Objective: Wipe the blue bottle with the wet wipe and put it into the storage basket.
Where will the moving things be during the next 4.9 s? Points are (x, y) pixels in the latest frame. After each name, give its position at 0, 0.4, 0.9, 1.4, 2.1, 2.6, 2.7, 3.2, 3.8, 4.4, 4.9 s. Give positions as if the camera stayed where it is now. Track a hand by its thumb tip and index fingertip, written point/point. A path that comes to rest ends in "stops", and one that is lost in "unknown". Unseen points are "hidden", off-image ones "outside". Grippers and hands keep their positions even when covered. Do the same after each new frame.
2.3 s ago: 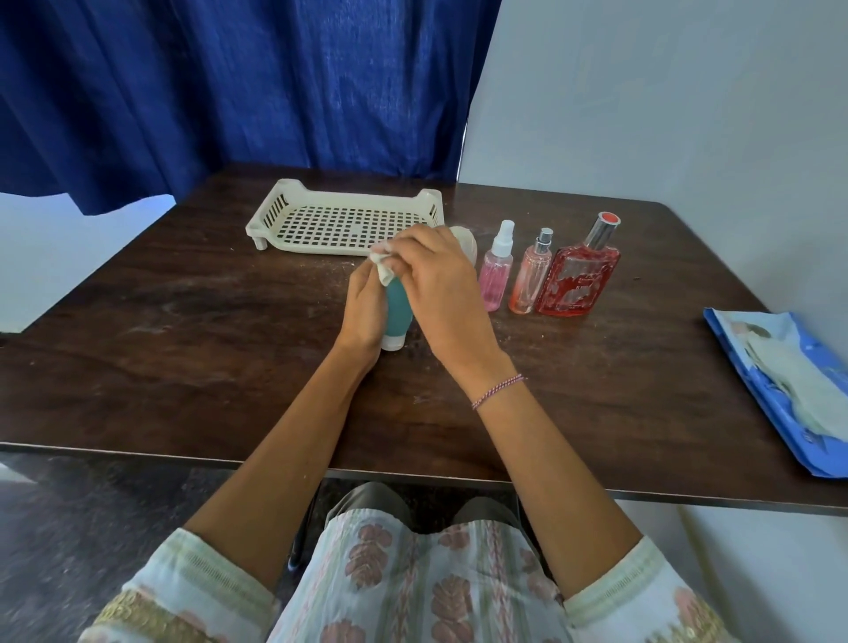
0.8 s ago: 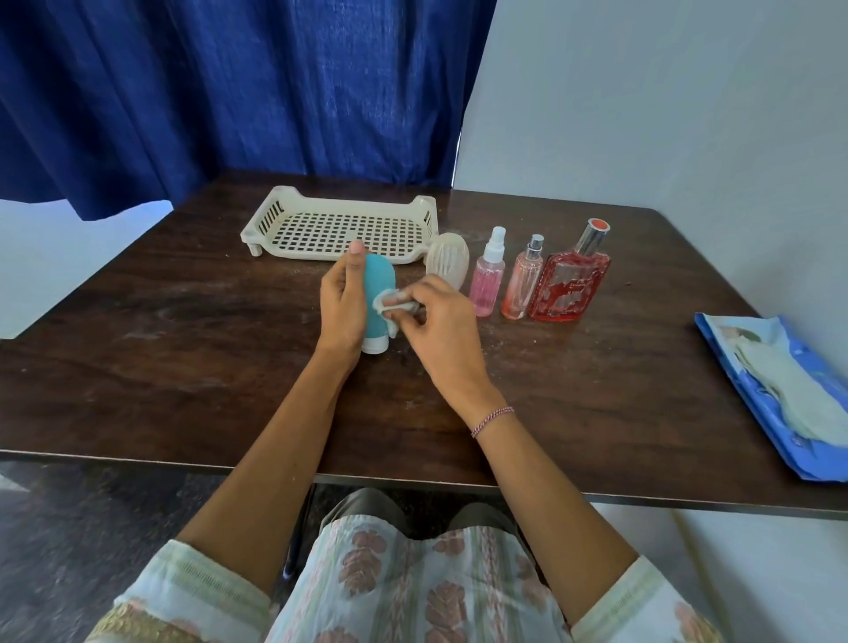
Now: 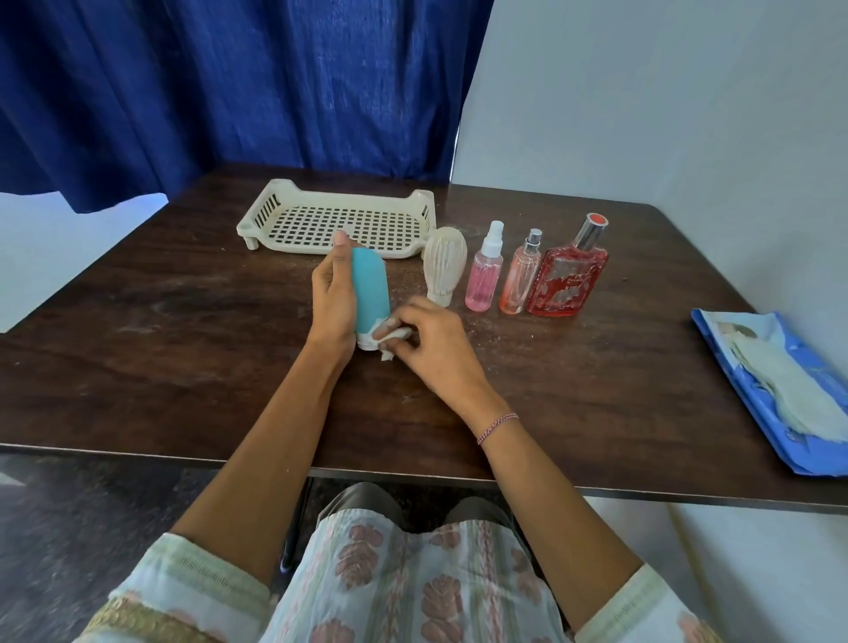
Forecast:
blue squeeze bottle: (370, 296) (371, 298) (342, 287) (371, 286) (386, 292) (388, 289) (382, 287) (372, 279) (380, 285) stops
crumpled white wet wipe: (388, 337) (388, 267) (366, 325) (375, 323) (396, 272) (411, 246) (401, 265) (391, 292) (405, 248) (396, 293) (411, 280)
left hand: (342, 231)/(372, 263) (347, 233)/(384, 260) (304, 232)/(345, 254) (349, 246)/(359, 258) (381, 238)/(421, 262) (379, 241)/(416, 267) (367, 241)/(405, 257) (350, 232)/(389, 244) (362, 239)/(394, 253) (358, 232)/(372, 252) (360, 241)/(386, 255)
right hand: (383, 341)/(377, 330) (388, 260)/(386, 245) (372, 329)/(366, 319) (374, 328)/(369, 312) (395, 276)/(405, 263) (413, 248)/(415, 239) (400, 269)/(403, 254) (394, 298)/(395, 281) (407, 243)/(404, 228) (395, 300)/(398, 288) (413, 277)/(414, 264)

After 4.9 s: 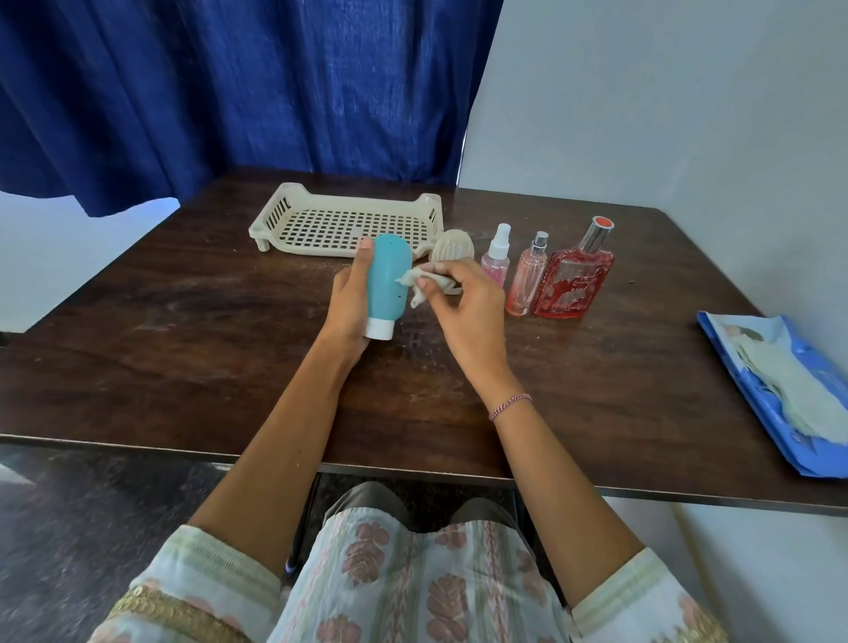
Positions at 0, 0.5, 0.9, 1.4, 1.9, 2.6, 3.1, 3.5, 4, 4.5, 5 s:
blue squeeze bottle: (387, 285) (383, 283) (383, 283) (383, 283) (382, 282) (363, 276) (340, 284) (350, 278) (351, 283) (360, 278) (360, 268)
crumpled white wet wipe: (419, 281) (398, 331) (407, 303) (404, 308) (398, 323) (361, 320) (360, 316) (366, 302) (365, 309) (383, 313) (395, 320)
left hand: (370, 243)/(394, 257) (364, 240)/(384, 257) (367, 242)/(389, 255) (364, 241)/(389, 255) (360, 238)/(384, 251) (341, 239)/(362, 249) (324, 270)/(355, 271) (332, 264)/(341, 255) (341, 247)/(349, 243) (352, 248)/(351, 235) (378, 265)/(365, 233)
right hand: (420, 278)/(422, 266) (388, 329)/(388, 313) (406, 297)/(405, 279) (404, 303)/(403, 288) (394, 318)/(391, 304) (363, 327)/(361, 311) (376, 309)/(371, 296) (372, 295)/(375, 282) (378, 309)/(372, 284) (382, 307)/(390, 290) (399, 314)/(396, 299)

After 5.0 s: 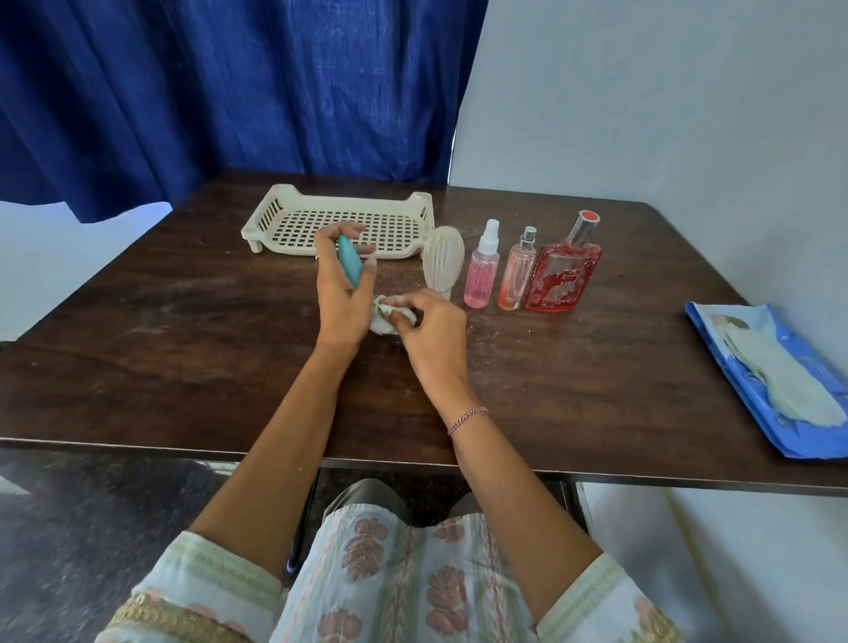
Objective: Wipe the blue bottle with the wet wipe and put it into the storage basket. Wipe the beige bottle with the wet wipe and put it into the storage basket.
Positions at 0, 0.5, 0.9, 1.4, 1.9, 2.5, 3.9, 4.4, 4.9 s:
blue squeeze bottle: (352, 266) (366, 269) (364, 270) (362, 276) (362, 276) (358, 275) (272, 206) stops
crumpled white wet wipe: (388, 317) (396, 317) (394, 316) (391, 311) (385, 328) stops
left hand: (370, 263)/(356, 231) (382, 266)/(376, 234) (391, 261)/(363, 214) (341, 273)/(324, 263) (376, 315)/(372, 322) (327, 274)/(324, 251) (245, 219)/(250, 204) (236, 202)/(227, 186) (365, 194)/(370, 180)
right hand: (392, 310)/(388, 296) (395, 308)/(394, 294) (393, 308)/(395, 294) (388, 305)/(394, 292) (394, 297)/(382, 311) (356, 279)/(385, 261) (280, 210)/(293, 192) (284, 183)/(294, 151) (381, 151)/(401, 199)

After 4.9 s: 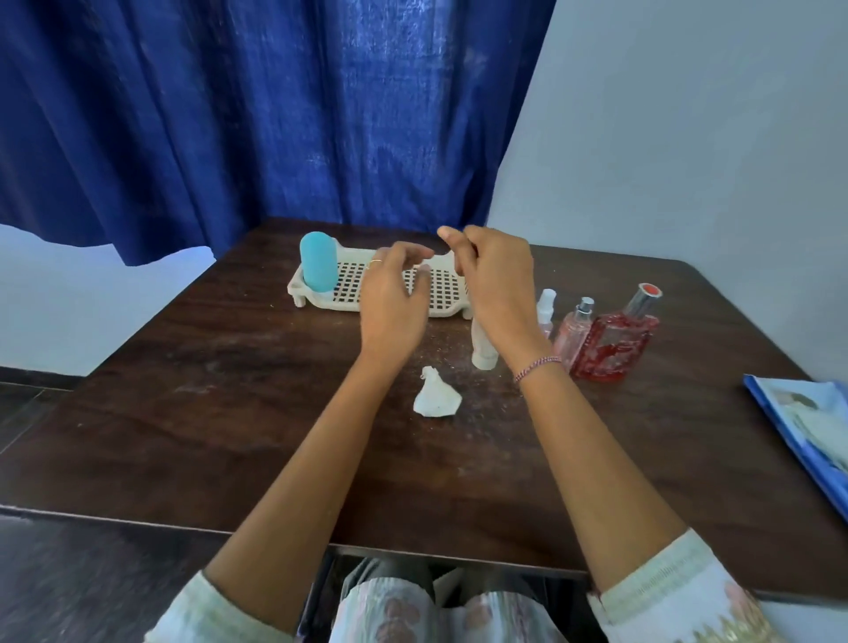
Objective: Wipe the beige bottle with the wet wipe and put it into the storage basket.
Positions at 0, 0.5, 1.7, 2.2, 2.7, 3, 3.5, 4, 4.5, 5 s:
beige squeeze bottle: (484, 345) (492, 332) (452, 338) stops
crumpled white wet wipe: (436, 395) (436, 395) (426, 397) (470, 316) (466, 310) (455, 307) (453, 332) (454, 330) (454, 339) (456, 342)
left hand: (423, 263)/(427, 249) (485, 304)/(490, 286) (447, 313)/(455, 295) (444, 310)/(455, 296) (448, 310)/(464, 296) (450, 311)/(465, 294) (448, 310)/(458, 292) (454, 312)/(459, 292) (454, 315)/(457, 293) (465, 318)/(460, 291)
right hand: (445, 225)/(460, 270) (524, 314)/(520, 300) (424, 406)/(418, 386) (470, 310)/(474, 296) (466, 299)/(475, 292) (456, 306)/(460, 297) (453, 344)/(451, 322) (456, 341)/(460, 331) (455, 347)/(458, 337) (460, 346)/(462, 339)

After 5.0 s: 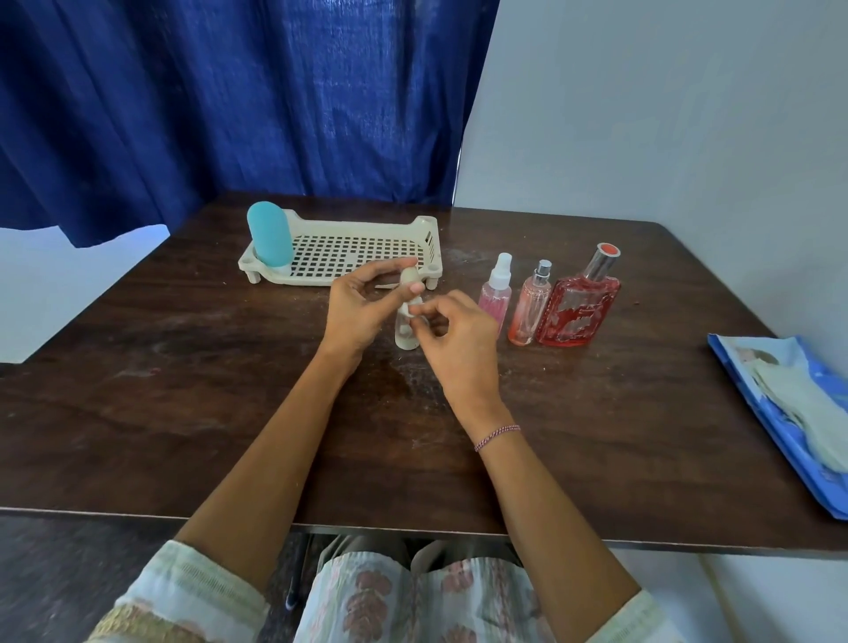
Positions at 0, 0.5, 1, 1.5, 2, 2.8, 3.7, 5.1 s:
crumpled white wet wipe: (412, 312) (401, 317) (398, 323) (402, 325) (410, 321) (402, 315) (401, 308) (409, 290)
left hand: (418, 286)/(413, 258) (410, 279)/(404, 256) (396, 273)/(396, 257) (391, 272)/(392, 256) (394, 271)/(395, 257) (398, 278)/(407, 261) (402, 275)/(410, 261) (401, 283)/(415, 264)
right hand: (414, 315)/(416, 308) (408, 322)/(409, 315) (401, 329)/(402, 317) (403, 327)/(408, 318) (411, 321)/(417, 309) (404, 320)/(410, 309) (397, 310)/(406, 300) (417, 294)/(419, 286)

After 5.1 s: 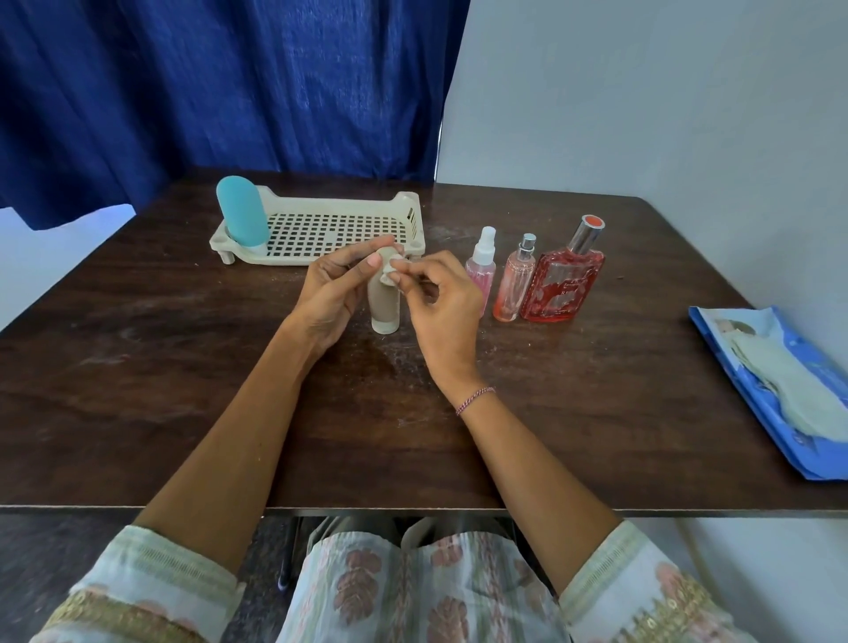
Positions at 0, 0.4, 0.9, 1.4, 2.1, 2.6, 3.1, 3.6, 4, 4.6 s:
crumpled white wet wipe: (391, 266) (389, 259) (394, 257) (404, 277) (397, 314) (397, 293) (388, 288) (388, 323) (396, 267) (392, 314)
left hand: (382, 259)/(396, 239) (382, 259)/(397, 241) (382, 254)/(392, 232) (372, 247)/(396, 236) (363, 243)/(388, 242) (370, 243)/(392, 239) (373, 243)/(391, 239) (371, 240)/(392, 236) (367, 244)/(388, 245) (380, 251)/(390, 230)
right hand: (399, 271)/(401, 263) (399, 266)/(396, 249) (408, 262)/(401, 245) (408, 279)/(409, 264) (394, 312)/(396, 301) (396, 296)/(395, 282) (387, 296)/(387, 282) (382, 327)/(379, 315) (404, 278)/(402, 261) (389, 317)/(387, 305)

